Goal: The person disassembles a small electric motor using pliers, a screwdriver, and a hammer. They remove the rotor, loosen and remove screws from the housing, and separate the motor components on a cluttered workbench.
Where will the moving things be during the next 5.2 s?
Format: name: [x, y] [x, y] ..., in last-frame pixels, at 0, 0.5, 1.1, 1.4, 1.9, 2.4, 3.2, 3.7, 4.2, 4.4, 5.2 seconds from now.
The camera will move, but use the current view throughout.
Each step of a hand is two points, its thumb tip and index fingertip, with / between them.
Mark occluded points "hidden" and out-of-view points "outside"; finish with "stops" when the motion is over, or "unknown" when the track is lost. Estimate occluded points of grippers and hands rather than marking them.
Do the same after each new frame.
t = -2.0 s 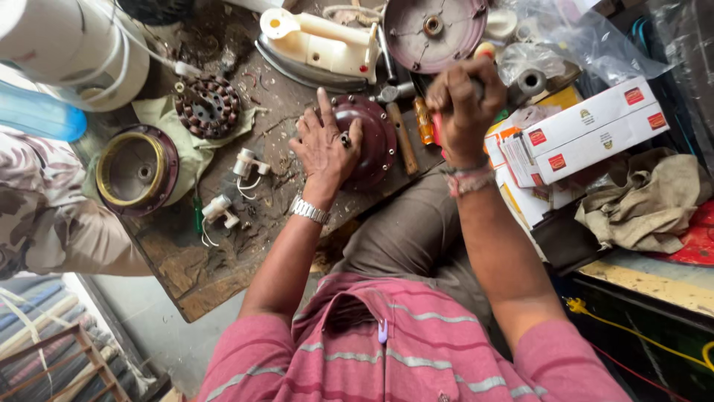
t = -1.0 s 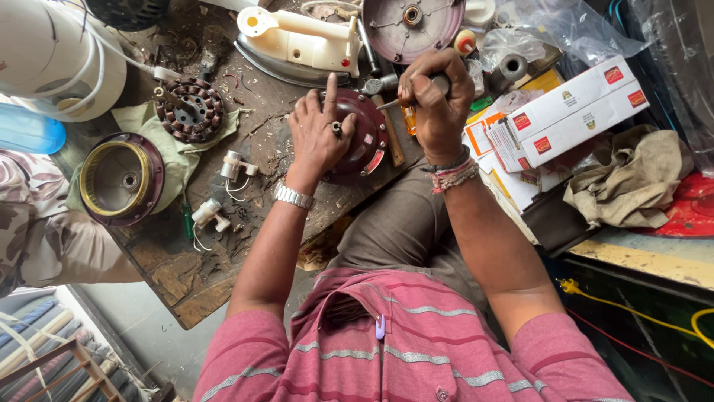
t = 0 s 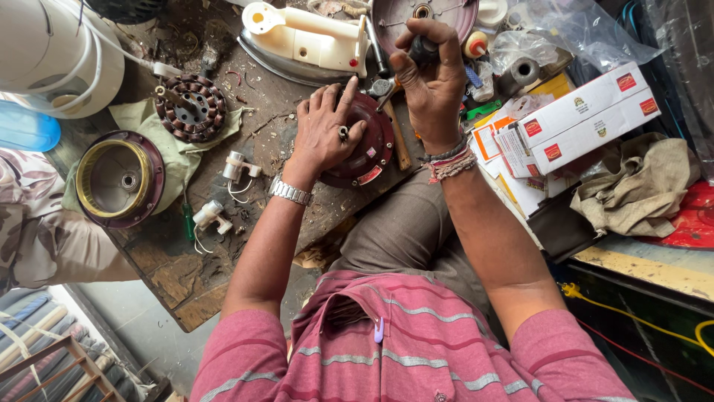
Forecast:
black-handled screwdriver: [408, 69] [407, 85] [419, 84] [429, 97] [427, 72] hidden hidden hidden hidden [414, 73] [431, 145]
left hand: [362, 126]/[351, 76] [361, 126]/[315, 82] [362, 126]/[324, 83] [355, 137]/[318, 82] [355, 126]/[327, 73] [354, 130]/[326, 75] [358, 129]/[331, 75] [360, 135]/[329, 77] [360, 126]/[302, 78] [358, 122]/[295, 80] [356, 144]/[322, 80]
right hand: [393, 59]/[412, 27] [373, 85]/[398, 43] [403, 67]/[393, 51] [400, 89]/[392, 102] [410, 52]/[403, 45] [360, 117]/[375, 94] [381, 96]/[406, 72] [381, 111]/[380, 89] [379, 108]/[386, 69] [386, 100]/[393, 81] [422, 188]/[419, 166]

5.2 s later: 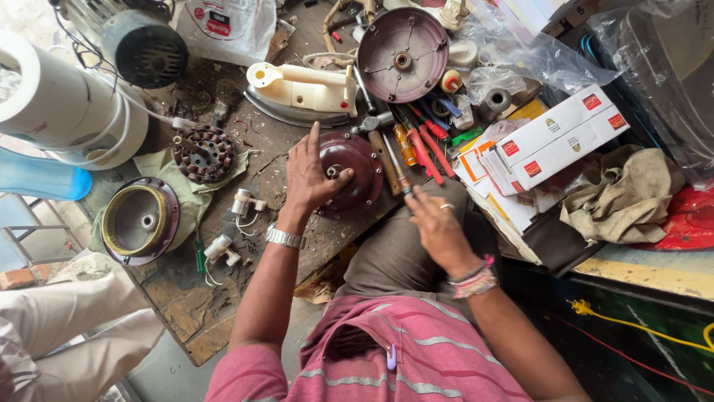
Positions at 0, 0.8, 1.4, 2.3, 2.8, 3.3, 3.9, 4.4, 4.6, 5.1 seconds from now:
red screwdriver with green cap: [424, 117] [429, 125] [380, 196] [327, 187] [444, 137] [441, 126] [442, 126] [439, 117] [436, 117] [414, 230]
red-handled pliers: [425, 145] [425, 145] [425, 145] [468, 177] [566, 172] [577, 173] [578, 168] [672, 175] [534, 156] [559, 179]
left hand: [348, 176]/[312, 123] [347, 183]/[321, 121] [404, 194]/[416, 168] [375, 195]/[353, 159] [477, 135]/[476, 114] [472, 129]/[470, 109] [472, 130]/[471, 108] [468, 121]/[462, 102] [467, 116]/[463, 97] [447, 232]/[443, 208]
right hand: [413, 212]/[408, 192] [443, 145]/[444, 131] [449, 215]/[436, 199] [493, 211]/[474, 203] [520, 209]/[547, 162] [530, 207]/[555, 168] [536, 201]/[559, 165] [602, 173]/[623, 160] [526, 179]/[548, 148] [525, 213]/[553, 174]

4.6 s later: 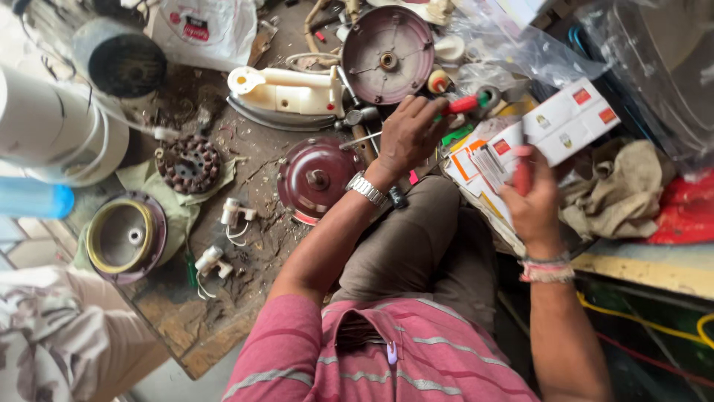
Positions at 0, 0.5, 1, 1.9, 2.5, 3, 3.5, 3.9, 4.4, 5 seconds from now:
red screwdriver with green cap: [422, 119] [406, 234] [296, 234] [343, 153] [431, 178] [430, 177] [422, 163] [449, 166] [449, 178] [438, 170]
red-handled pliers: [522, 159] [549, 182] [401, 200] [499, 195] [581, 210] [582, 212] [497, 207] [556, 207] [491, 205] [422, 165]
left hand: [455, 115]/[450, 97] [437, 235]/[433, 211] [302, 226]/[273, 207] [385, 154]/[368, 144] [473, 196]/[460, 178] [473, 193]/[460, 176] [471, 180]/[452, 169] [473, 189]/[476, 181] [465, 199]/[470, 197] [363, 182]/[365, 167]
right hand: [517, 178]/[539, 146] [517, 212]/[544, 172] [398, 228]/[403, 189] [472, 222]/[494, 187] [534, 226]/[579, 195] [535, 224]/[582, 194] [518, 235]/[548, 209] [527, 232]/[557, 200] [490, 228]/[516, 187] [436, 182]/[436, 154]

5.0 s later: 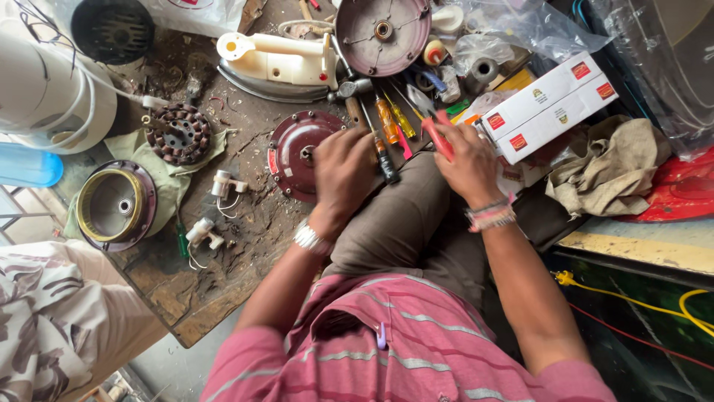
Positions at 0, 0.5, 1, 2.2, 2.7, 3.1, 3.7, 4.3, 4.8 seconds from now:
black-handled screwdriver: [377, 144] [356, 146] [354, 124] hidden hidden hidden [352, 133] stops
red-handled pliers: [433, 125] [412, 113] stops
left hand: [367, 151]/[369, 136] [319, 152]/[266, 130] [332, 142]/[300, 110] [334, 144]/[296, 110] [334, 144]/[292, 109] [335, 144]/[293, 107] [334, 145]/[293, 108] [333, 145]/[290, 107] [333, 144]/[282, 103]
right hand: [440, 155]/[441, 126] [372, 177]/[382, 146] [403, 121]/[419, 93] [357, 121]/[368, 99] [347, 139]/[336, 110] [347, 125]/[342, 82] [357, 124]/[346, 99] [350, 116]/[353, 95] [371, 123]/[355, 110]

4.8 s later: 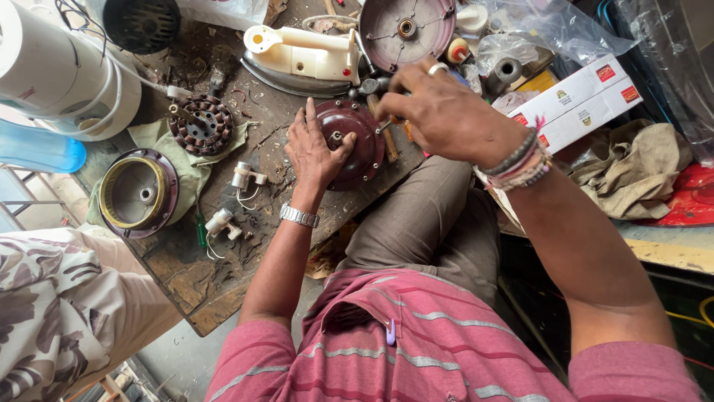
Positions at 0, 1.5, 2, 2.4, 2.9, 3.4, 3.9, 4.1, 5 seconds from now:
black-handled screwdriver: [390, 123] [381, 107] [388, 115] stops
left hand: [355, 141]/[308, 98] [333, 191]/[324, 194] [283, 219]/[283, 213] [293, 149]/[289, 140] [301, 119]/[295, 124] [294, 218]/[289, 216] [323, 163]/[293, 135] [306, 150]/[299, 134] [357, 147]/[322, 98]
right hand: [402, 118]/[387, 104] [374, 138]/[369, 130] [307, 222]/[298, 219] [362, 223]/[357, 214] [369, 215]/[367, 209] [370, 215]/[367, 208] [378, 200]/[381, 183] [377, 187]/[389, 160] [386, 173]/[369, 170]

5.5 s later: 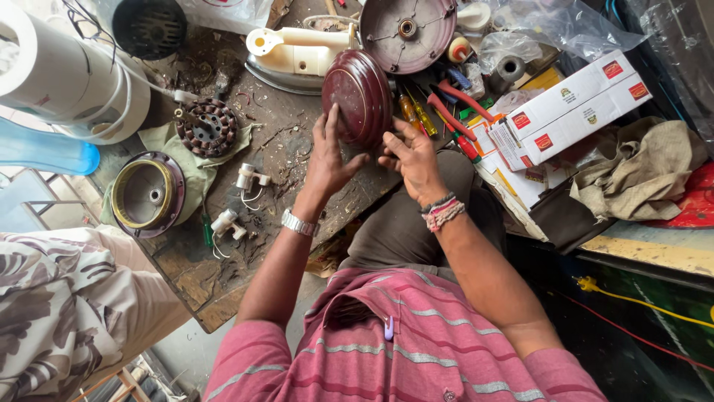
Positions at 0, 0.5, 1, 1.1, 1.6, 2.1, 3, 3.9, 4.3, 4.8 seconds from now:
maroon motor housing: [358, 98] [362, 98] [361, 103] [357, 101] [331, 132] [332, 133] [333, 135] [327, 137] [323, 135] [319, 136]
wooden-handled hammer: [373, 123] [373, 123] [373, 123] [373, 123] [373, 123] [377, 116] [410, 96] [476, 137] [473, 138] [406, 154]
left hand: [367, 161]/[333, 103] [387, 163]/[369, 115] [334, 123]/[308, 96] [359, 132]/[334, 92] [343, 156]/[311, 79] [324, 108]/[326, 84] [323, 113]/[314, 80] [321, 112]/[307, 83] [317, 112]/[299, 83] [316, 102]/[298, 82]
right hand: [388, 135]/[384, 122] [370, 116]/[386, 75] [373, 124]/[386, 82] [367, 133]/[378, 88] [348, 176]/[350, 139] [377, 151]/[385, 146] [426, 107]/[420, 92] [459, 140]/[455, 144] [450, 142]/[442, 152] [407, 157]/[409, 157]

